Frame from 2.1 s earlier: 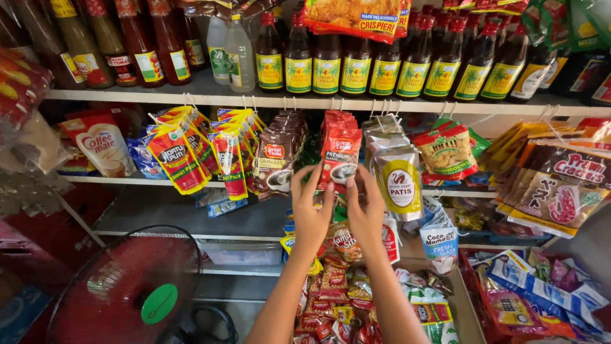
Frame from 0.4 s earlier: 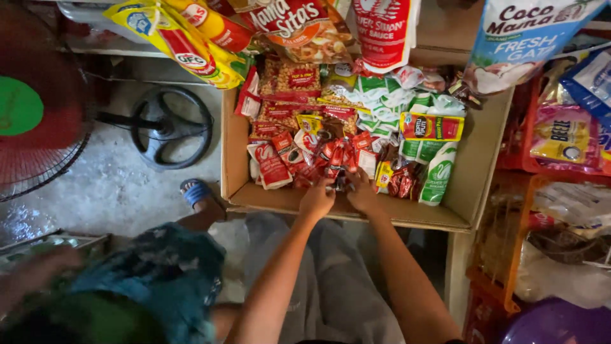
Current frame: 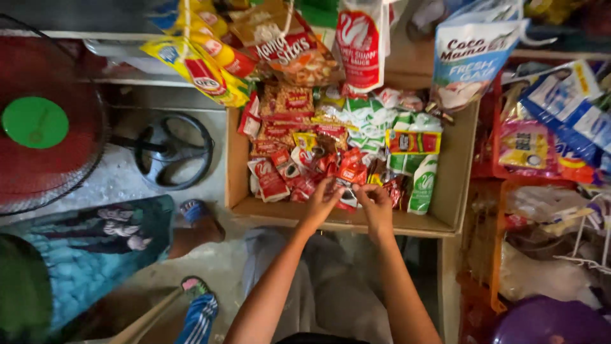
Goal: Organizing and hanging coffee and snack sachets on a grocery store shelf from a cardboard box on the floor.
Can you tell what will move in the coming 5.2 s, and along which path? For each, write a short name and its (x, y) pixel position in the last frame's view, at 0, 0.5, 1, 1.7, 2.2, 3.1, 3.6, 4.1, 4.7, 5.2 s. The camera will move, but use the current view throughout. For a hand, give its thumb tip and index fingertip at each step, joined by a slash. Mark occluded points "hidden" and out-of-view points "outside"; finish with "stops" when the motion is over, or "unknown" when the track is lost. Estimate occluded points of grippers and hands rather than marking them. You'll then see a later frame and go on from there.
small red Great Taste coffee sachet: (350, 175) (313, 158) (245, 136) (244, 122) (257, 106) (241, 78) (252, 74) (258, 37) stops
yellow Blend 45 coffee sachet: (375, 179) (375, 179) (375, 179) (375, 179) (375, 179) (375, 179) (375, 179) (375, 179) (375, 179) (390, 193)
left hand: (342, 190)/(337, 177) (307, 179)/(293, 164) (229, 151)/(222, 152) (215, 132)/(207, 128) (232, 119)/(229, 95) (221, 90)/(213, 61) (240, 120)/(221, 79) (293, 172)/(289, 155) (311, 198)/(309, 186) (334, 204)/(331, 190)
right hand: (357, 189)/(358, 190) (326, 164)/(327, 163) (264, 143)/(257, 136) (264, 135)/(262, 127) (266, 116)/(273, 105) (246, 88)/(250, 64) (261, 114)/(253, 70) (300, 178)/(292, 154) (335, 217)/(335, 214) (367, 201)/(372, 189)

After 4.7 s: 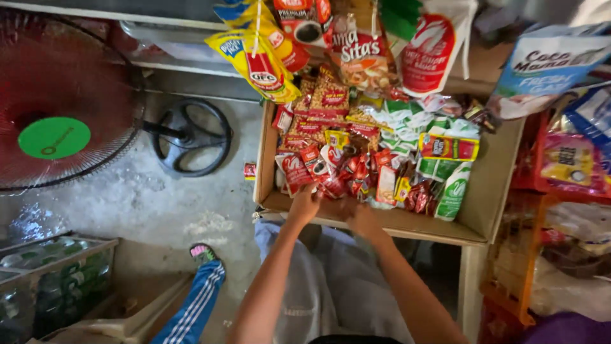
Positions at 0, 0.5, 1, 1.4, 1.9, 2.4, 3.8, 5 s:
yellow Blend 45 coffee sachet: (403, 188) (398, 188) (335, 191) (304, 176) (291, 170) (290, 155) (277, 173) (273, 189)
yellow Blend 45 coffee sachet: (337, 141) (337, 141) (337, 141) (337, 141) (308, 152) hidden hidden (262, 157)
left hand: (319, 191)/(317, 179) (342, 198)/(340, 183) (341, 192)/(342, 167) (309, 171)/(299, 167) (289, 163)/(283, 157) (299, 154)/(287, 135) (278, 157)/(287, 141) (319, 190)/(311, 166)
right hand: (343, 211)/(343, 208) (375, 195)/(381, 184) (345, 184)/(344, 173) (343, 158)/(337, 148) (326, 191)/(316, 172) (318, 155)/(309, 143) (302, 152)/(290, 139) (321, 191)/(318, 175)

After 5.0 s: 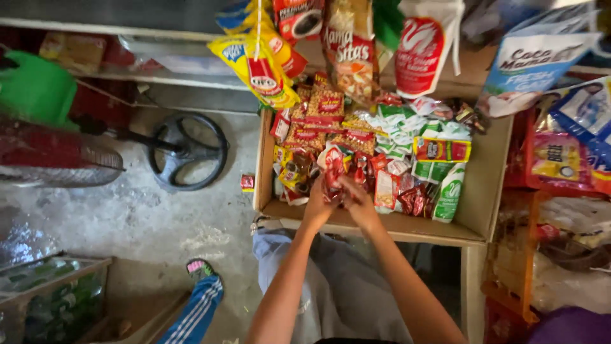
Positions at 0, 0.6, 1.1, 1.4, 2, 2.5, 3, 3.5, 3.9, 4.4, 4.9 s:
small red Great Taste coffee sachet: (299, 13) (299, 13) (299, 13) (334, 30) (339, 86) (370, 187) (364, 189) stops
small red Great Taste coffee sachet: (333, 179) (333, 143) (320, 81) (317, 91) (305, 120) (348, 193) (343, 186) (343, 186) hidden hidden hidden
yellow Blend 45 coffee sachet: (294, 176) (294, 176) (294, 176) (294, 176) (294, 176) (294, 176) (302, 177) (304, 186) (307, 156) (282, 96) (285, 90)
left hand: (343, 194)/(334, 170) (333, 147)/(317, 116) (314, 78)/(298, 42) (311, 87)/(298, 50) (298, 120)/(281, 86) (339, 195)/(325, 180) (323, 192)/(307, 175) (322, 197)/(316, 191) (314, 176)/(306, 152) (296, 135)/(275, 87) (289, 137)/(271, 88)
right hand: (345, 196)/(341, 179) (358, 170)/(355, 150) (360, 79)/(369, 54) (345, 30)/(357, 6) (360, 74)/(375, 52) (381, 194)/(381, 183) (326, 215)/(317, 198) (333, 210)/(330, 188) (335, 173)/(337, 163) (322, 137)/(327, 113) (316, 139)/(322, 117)

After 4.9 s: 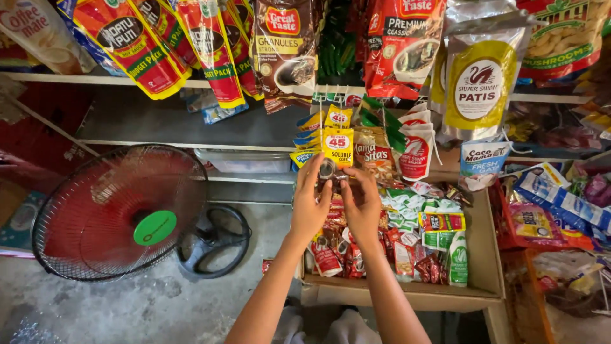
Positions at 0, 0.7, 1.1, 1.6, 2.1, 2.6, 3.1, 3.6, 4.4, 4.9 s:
yellow Blend 45 coffee sachet: (335, 153) (325, 154) (332, 155) (336, 149) (340, 146) (330, 127) (330, 127) (330, 127) (330, 127) hidden
yellow Blend 45 coffee sachet: hidden hidden hidden hidden hidden hidden (301, 221) (303, 223) (328, 186) (344, 165)
left hand: (329, 182)/(320, 154) (318, 184)/(309, 155) (325, 183)/(317, 155) (326, 178)/(318, 151) (334, 175)/(324, 147) (314, 215)/(312, 199) (320, 255)/(312, 242) (312, 256)/(309, 246) (325, 218)/(314, 197) (336, 195)/(327, 174)
right hand: (343, 184)/(347, 170) (332, 185)/(336, 171) (339, 185)/(343, 171) (340, 181)/(344, 167) (346, 173)/(349, 161) (350, 215)/(349, 205) (321, 244)/(319, 235) (321, 249)/(313, 238) (337, 247)/(334, 221) (345, 228)/(346, 197)

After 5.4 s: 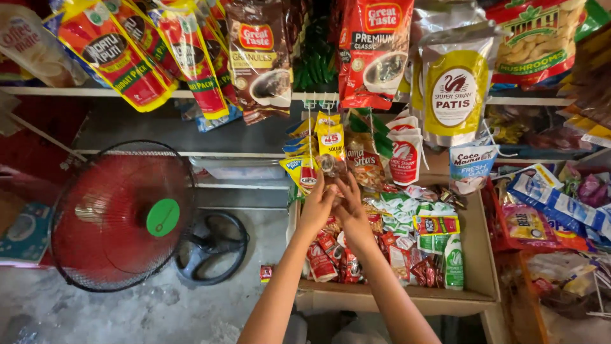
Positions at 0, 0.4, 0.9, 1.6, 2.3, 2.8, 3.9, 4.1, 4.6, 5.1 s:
small red Great Taste coffee sachet: hidden hidden (341, 244) (345, 241) (345, 185) (339, 154) (335, 152) (317, 153) stops
yellow Blend 45 coffee sachet: (330, 148) (327, 122) stops
left hand: (335, 188)/(322, 170) (341, 235)/(337, 227) (345, 261)/(341, 251) (346, 256)/(341, 244) (335, 211)/(336, 192) (325, 179)/(327, 159) (325, 184)/(325, 162) (321, 205)/(321, 186) (330, 258)/(328, 248) (328, 256)/(318, 247)
right hand: (335, 204)/(337, 178) (359, 251)/(354, 233) (349, 273)/(349, 263) (361, 269)/(357, 249) (359, 199)/(362, 193) (351, 175)/(352, 169) (360, 176)/(359, 166) (367, 197)/(363, 193) (346, 269)/(341, 263) (335, 265)/(325, 250)

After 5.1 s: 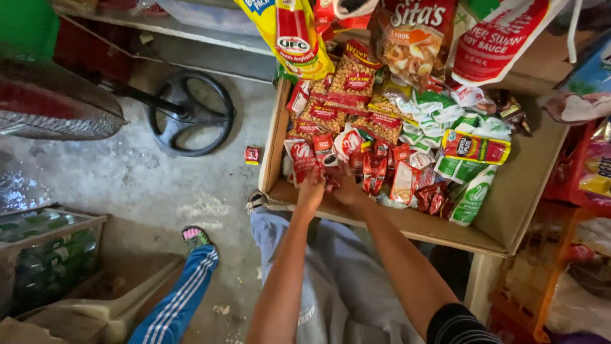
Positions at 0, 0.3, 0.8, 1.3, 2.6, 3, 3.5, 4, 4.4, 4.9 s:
small red Great Taste coffee sachet: (374, 172) (374, 172) (374, 172) (374, 172) (374, 172) (374, 172) (380, 172) (397, 168) (358, 89) (362, 12)
small red Great Taste coffee sachet: (325, 152) (322, 157) (351, 131) (383, 30) outside outside outside outside outside hidden
left hand: (325, 176)/(316, 163) (327, 174)/(319, 166) (321, 160)/(311, 141) (325, 100)/(323, 83) (351, 200)/(352, 187) (348, 200)/(353, 181) (366, 191)/(372, 181) (376, 217)/(386, 211) (335, 137)/(336, 88) (340, 76)/outside
right hand: (332, 188)/(323, 169) (334, 199)/(326, 176) (359, 197)/(344, 170) (375, 155)/(362, 112) (380, 214)/(377, 200) (372, 212)/(367, 196) (380, 194)/(388, 179) (386, 183)/(388, 164) (362, 117)/(404, 68) (368, 45)/outside

